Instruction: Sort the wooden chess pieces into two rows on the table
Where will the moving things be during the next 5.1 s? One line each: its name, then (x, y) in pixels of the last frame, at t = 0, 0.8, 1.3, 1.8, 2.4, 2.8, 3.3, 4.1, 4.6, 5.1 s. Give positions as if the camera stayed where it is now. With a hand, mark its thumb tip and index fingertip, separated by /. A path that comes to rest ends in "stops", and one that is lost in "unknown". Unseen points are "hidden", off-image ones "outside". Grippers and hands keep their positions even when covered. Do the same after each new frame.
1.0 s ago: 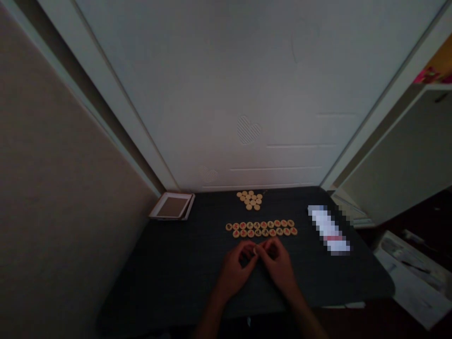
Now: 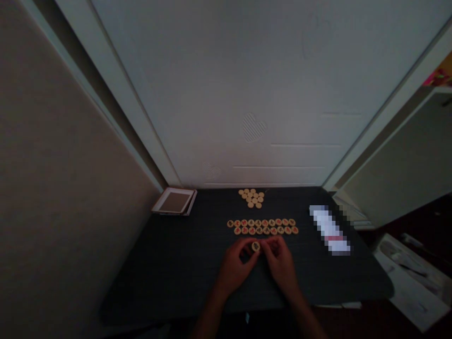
round wooden chess piece: (256, 247) (231, 231) (227, 233) (229, 231) stops
round wooden chess piece: (261, 194) (261, 194) (261, 194) (261, 194) (261, 194) (261, 194) (264, 195) (260, 239) (260, 244) (254, 246)
left hand: (257, 251)/(259, 241) (232, 236)/(231, 227) (226, 237)/(228, 227) (227, 238)/(228, 235) (227, 237)/(228, 235) (227, 238)/(229, 236) (226, 237)/(226, 236) (226, 236)/(227, 236) (253, 248)/(254, 243) (254, 248)/(255, 244)
right hand: (263, 242)/(265, 244) (271, 238)/(261, 247) (270, 238)/(260, 248) (268, 239)/(259, 249) (261, 240)/(260, 242) (270, 198)/(264, 195) (265, 198)/(260, 195) (264, 237)/(257, 233) (263, 246)/(257, 240) (257, 252)/(252, 246)

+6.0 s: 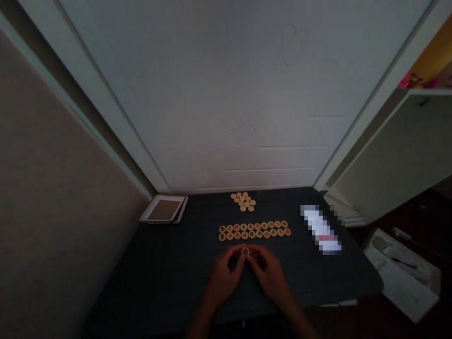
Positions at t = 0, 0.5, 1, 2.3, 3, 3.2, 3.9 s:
right hand: (249, 259)/(245, 249) (250, 256)/(247, 250) (250, 254)/(253, 256) (251, 257)/(251, 250) stops

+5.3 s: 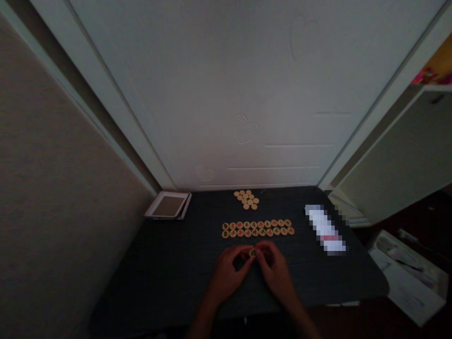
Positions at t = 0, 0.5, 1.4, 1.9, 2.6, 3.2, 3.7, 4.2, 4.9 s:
round wooden chess piece: (252, 252) (249, 250) (220, 225) stops
round wooden chess piece: (237, 193) (237, 193) (237, 193) (237, 193) (237, 193) (236, 193) (241, 210) (253, 251) (255, 251)
left hand: (251, 259)/(254, 250) (249, 256)/(252, 247) (219, 224)/(219, 221) (217, 223)/(217, 223) (223, 211)/(222, 208) (234, 200)/(237, 196) (241, 211)/(243, 209) (253, 251)/(257, 252) (255, 252)/(258, 252)
right hand: (257, 251)/(256, 249) (254, 256)/(254, 249) (252, 257)/(253, 256) (253, 255)/(252, 256) (254, 254)/(254, 256) (259, 249)/(259, 260) (259, 250)/(258, 248) (255, 260)/(255, 250) (255, 256)/(256, 255)

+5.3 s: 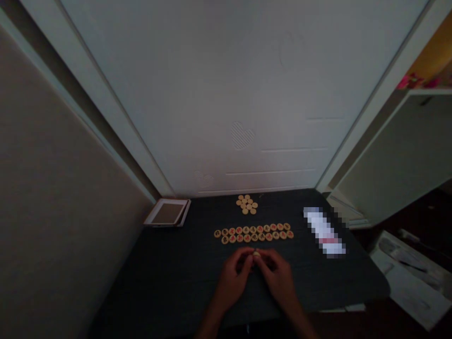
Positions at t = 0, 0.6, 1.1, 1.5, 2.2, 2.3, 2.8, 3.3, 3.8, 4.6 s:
right hand: (257, 258)/(255, 254) (259, 258)/(254, 251) (256, 261)/(255, 257) (256, 261)/(255, 262) (256, 262)/(257, 264) (256, 262)/(258, 264) (257, 259)/(260, 262) (259, 256)/(262, 260) (261, 258)/(260, 254) (260, 258)/(257, 256)

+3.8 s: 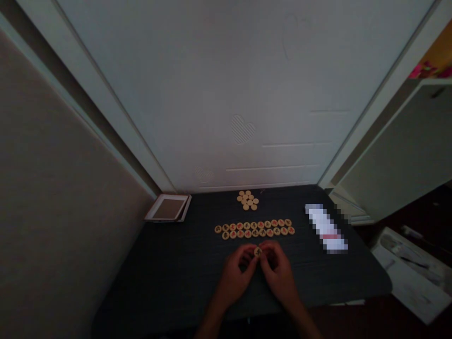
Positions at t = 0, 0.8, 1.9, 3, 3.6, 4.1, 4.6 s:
round wooden chess piece: (258, 251) (256, 255) (215, 242) (218, 236) stops
round wooden chess piece: (242, 193) (242, 193) (242, 193) (242, 193) (242, 193) (236, 194) (232, 194)
left hand: (258, 258)/(259, 249) (257, 256)/(257, 254) (216, 241)/(215, 239) (216, 242)/(217, 236) (228, 209)/(227, 206) (243, 199)/(251, 193) (231, 199)/(235, 198)
right hand: (261, 254)/(260, 250) (260, 254)/(257, 252) (259, 255)/(258, 250) (257, 254)/(259, 257) (265, 248)/(260, 252) (268, 247)/(261, 247) (265, 249)/(260, 247)

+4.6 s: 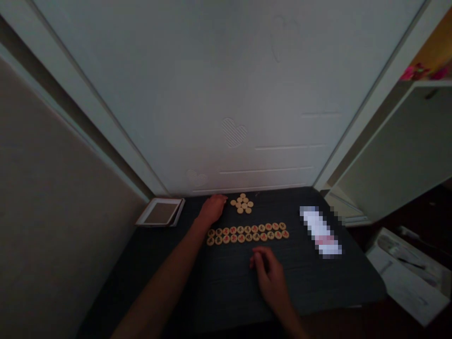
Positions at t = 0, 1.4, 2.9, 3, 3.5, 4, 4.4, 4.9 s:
round wooden chess piece: (225, 198) (244, 260) stops
left hand: (225, 202)/(229, 201) (243, 264)/(247, 256) (243, 260)/(240, 262) (242, 259)/(240, 262) (242, 260)/(243, 254) (241, 259)/(239, 260) (240, 259)/(239, 260) (241, 264)/(241, 258)
right hand: (258, 255)/(253, 252) (246, 266)/(247, 258) stops

